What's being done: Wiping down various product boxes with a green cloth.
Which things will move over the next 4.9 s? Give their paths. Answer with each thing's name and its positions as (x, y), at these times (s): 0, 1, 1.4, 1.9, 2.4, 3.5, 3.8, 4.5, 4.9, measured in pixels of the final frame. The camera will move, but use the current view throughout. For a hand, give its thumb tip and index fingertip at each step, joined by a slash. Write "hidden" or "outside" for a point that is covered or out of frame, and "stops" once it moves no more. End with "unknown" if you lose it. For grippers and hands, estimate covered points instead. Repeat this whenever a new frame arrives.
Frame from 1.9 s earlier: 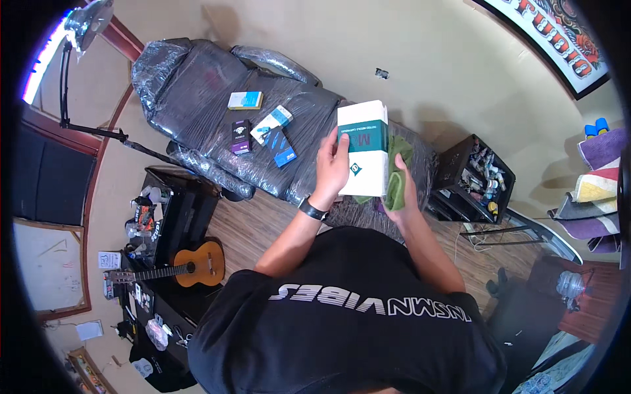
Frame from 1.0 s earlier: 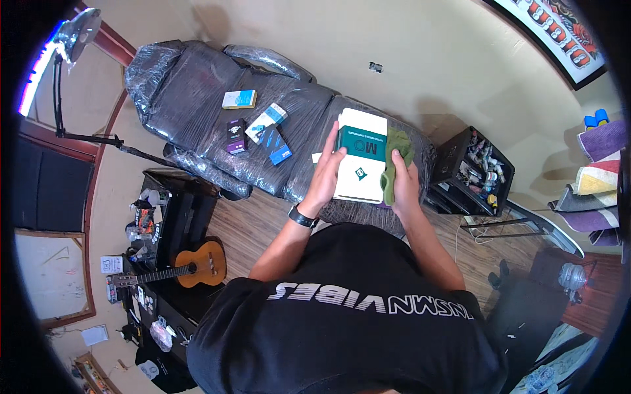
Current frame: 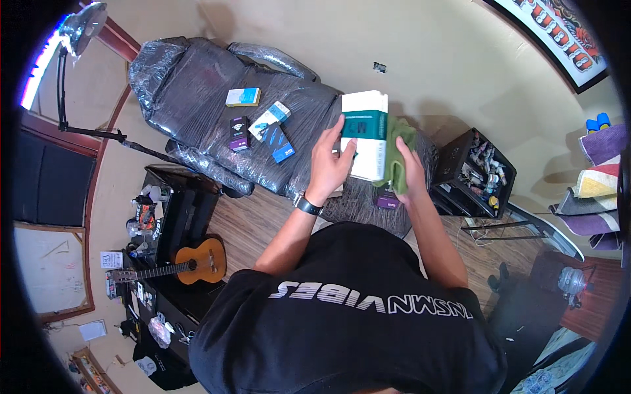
green cloth: (397, 150) (370, 137) (366, 142) (375, 134) (392, 151) (381, 147) (375, 186) (422, 245) (425, 252)
white and teal MO box: (365, 136) (356, 143) (348, 143) (360, 150) (363, 145) (360, 136) (356, 141) (362, 201) (364, 203)
left hand: (357, 143)/(344, 118) (353, 157)/(353, 127) (346, 156)/(330, 121) (354, 160)/(342, 124) (350, 147)/(341, 124) (353, 133)/(344, 118) (350, 141)/(341, 127) (356, 202)/(352, 192) (351, 201)/(341, 200)
right hand: (397, 139)/(384, 136) (378, 154)/(363, 120) (374, 159)/(359, 127) (383, 147)/(369, 118) (390, 139)/(389, 126) (382, 174)/(372, 149) (385, 200)/(370, 181) (426, 244)/(423, 230) (428, 251)/(426, 237)

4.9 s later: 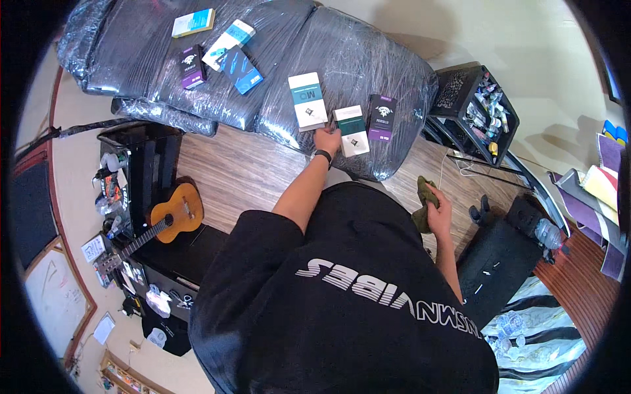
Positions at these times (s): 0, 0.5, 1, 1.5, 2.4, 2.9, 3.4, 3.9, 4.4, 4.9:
green cloth: (425, 202) (422, 196) (417, 145) (377, 87) (436, 85) (444, 91) (454, 96) (460, 78) (461, 57) (466, 62)
white and teal MO box: (308, 100) (315, 97) (371, 94) (472, 154) (550, 266) (561, 286) (564, 299) (570, 255) (552, 214) (567, 224)
left hand: (337, 129)/(324, 127) (327, 111)/(287, 93) (344, 101)/(317, 80) (330, 58)/(373, 57) (359, 74)/(401, 71) (365, 79)/(411, 78) (375, 81)/(420, 80) (391, 70)/(418, 60) (393, 67)/(410, 54) (397, 72)/(408, 54)
right hand: (428, 201)/(427, 185) (425, 196)/(423, 180) (422, 144)/(420, 122) (376, 124)/(367, 78) (418, 132)/(424, 79) (435, 132)/(435, 83) (435, 124)/(442, 84) (449, 74)/(460, 46) (455, 79)/(459, 54) (460, 72)/(468, 57)

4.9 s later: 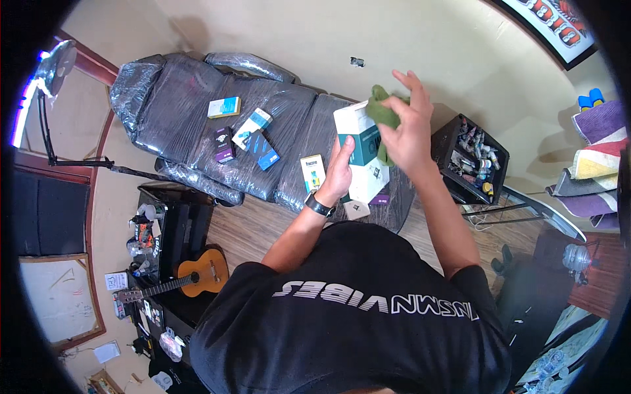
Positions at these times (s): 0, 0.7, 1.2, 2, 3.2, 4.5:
green cloth: (383, 112) (361, 143) (375, 142) (380, 160) (366, 153) (403, 139)
white and teal MO box: (361, 152) (333, 129) (350, 142) (354, 133) (336, 125) (366, 136)
left hand: (346, 137)/(358, 122) (306, 115)/(344, 107) (325, 123)/(361, 114) (332, 122)/(342, 111) (330, 116)/(319, 102) (331, 120)/(338, 99)
right hand: (382, 121)/(381, 109) (352, 178)/(346, 145) (373, 142)/(370, 111) (383, 152)/(379, 127) (370, 169)/(359, 145) (400, 119)/(396, 101)

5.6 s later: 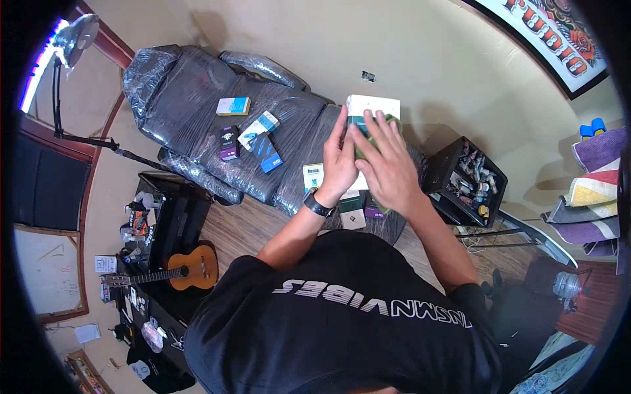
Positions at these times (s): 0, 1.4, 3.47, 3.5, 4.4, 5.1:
green cloth: (380, 148) (403, 151) (397, 173) (401, 174) (400, 169) (417, 145)
white and teal MO box: (371, 133) (385, 135) (372, 151) (375, 152) (380, 132) (384, 131)
left hand: (353, 130)/(345, 107) (358, 137)/(361, 116) (362, 140)/(350, 111) (363, 140)/(352, 111) (365, 118)/(358, 95) (368, 131)/(355, 99)
right hand: (359, 161)/(353, 126) (368, 150)/(364, 125) (392, 155)/(397, 148) (399, 149)/(406, 143) (410, 118)/(405, 125) (425, 103)/(419, 110)

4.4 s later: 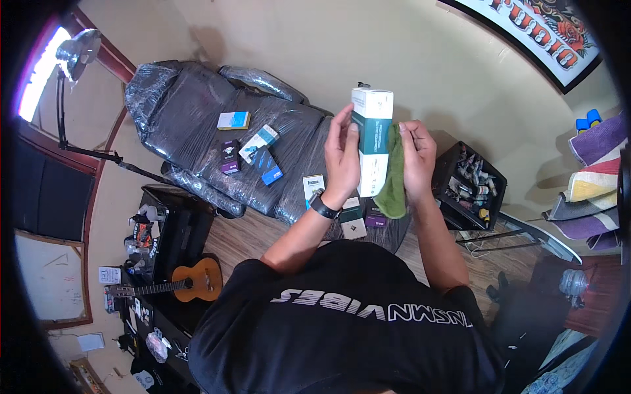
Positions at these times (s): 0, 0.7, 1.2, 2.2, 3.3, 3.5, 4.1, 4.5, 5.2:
green cloth: (393, 175) (410, 152) (421, 136) (434, 267) (417, 139) (396, 158) (389, 135) (390, 134) (376, 165)
white and teal MO box: (373, 141) (378, 139) (389, 162) (352, 223) stops
white and yellow Inkone box: (314, 190) (314, 190) (314, 190) (313, 198) (369, 187) (365, 172) (373, 162) (371, 163) (357, 139)
left hand: (357, 128)/(350, 106) (360, 141)/(348, 110) (372, 170)/(361, 130) (321, 209)/(305, 203) (361, 211)/(360, 172) (339, 178)/(364, 163) (348, 151)/(372, 145) (349, 152)/(369, 142) (324, 134)/(356, 123)
right hand: (401, 125)/(397, 132) (416, 110)/(410, 117) (422, 103)/(418, 113) (449, 247)/(445, 252) (405, 110)/(407, 116) (399, 119)/(402, 118) (383, 141)/(385, 104) (379, 135)/(378, 96) (374, 170)/(373, 138)

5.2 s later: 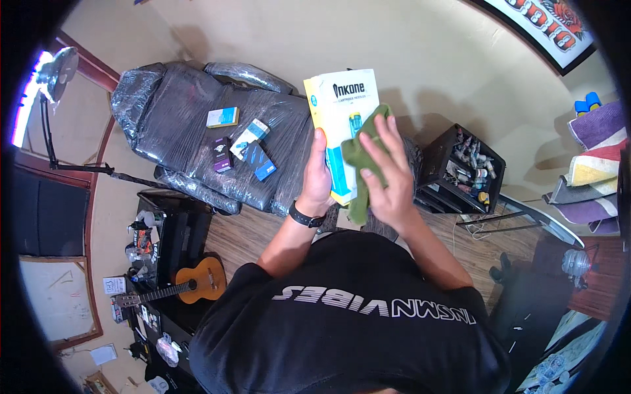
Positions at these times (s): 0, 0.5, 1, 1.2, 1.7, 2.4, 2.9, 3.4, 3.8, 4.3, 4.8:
green cloth: (367, 160) (377, 177) (390, 157) (411, 131) (398, 156) (375, 111) (375, 132) (382, 155) (395, 138) (392, 112) (352, 181)
white and yellow Inkone box: (344, 133) (349, 125) (349, 128) (371, 160) (363, 133) (355, 135) (349, 129) (354, 133) (358, 140) (364, 136) (320, 117)
left hand: (310, 130)/(344, 115) (333, 119)/(314, 90) (326, 124)/(339, 107) (347, 146)/(357, 125) (343, 131)/(335, 109) (331, 155)/(363, 141) (307, 150)/(347, 129) (302, 149)/(343, 133) (317, 150)/(360, 140) (325, 144)/(363, 136) (286, 139)/(315, 118)
right hand: (365, 165)/(362, 131) (387, 159)/(387, 125) (388, 147)/(389, 108) (410, 115)/(408, 76) (398, 141)/(386, 120) (372, 122)/(367, 89) (369, 149)/(361, 117) (378, 173)/(353, 159) (394, 149)/(376, 127) (391, 119)/(381, 90) (355, 191)/(346, 170)

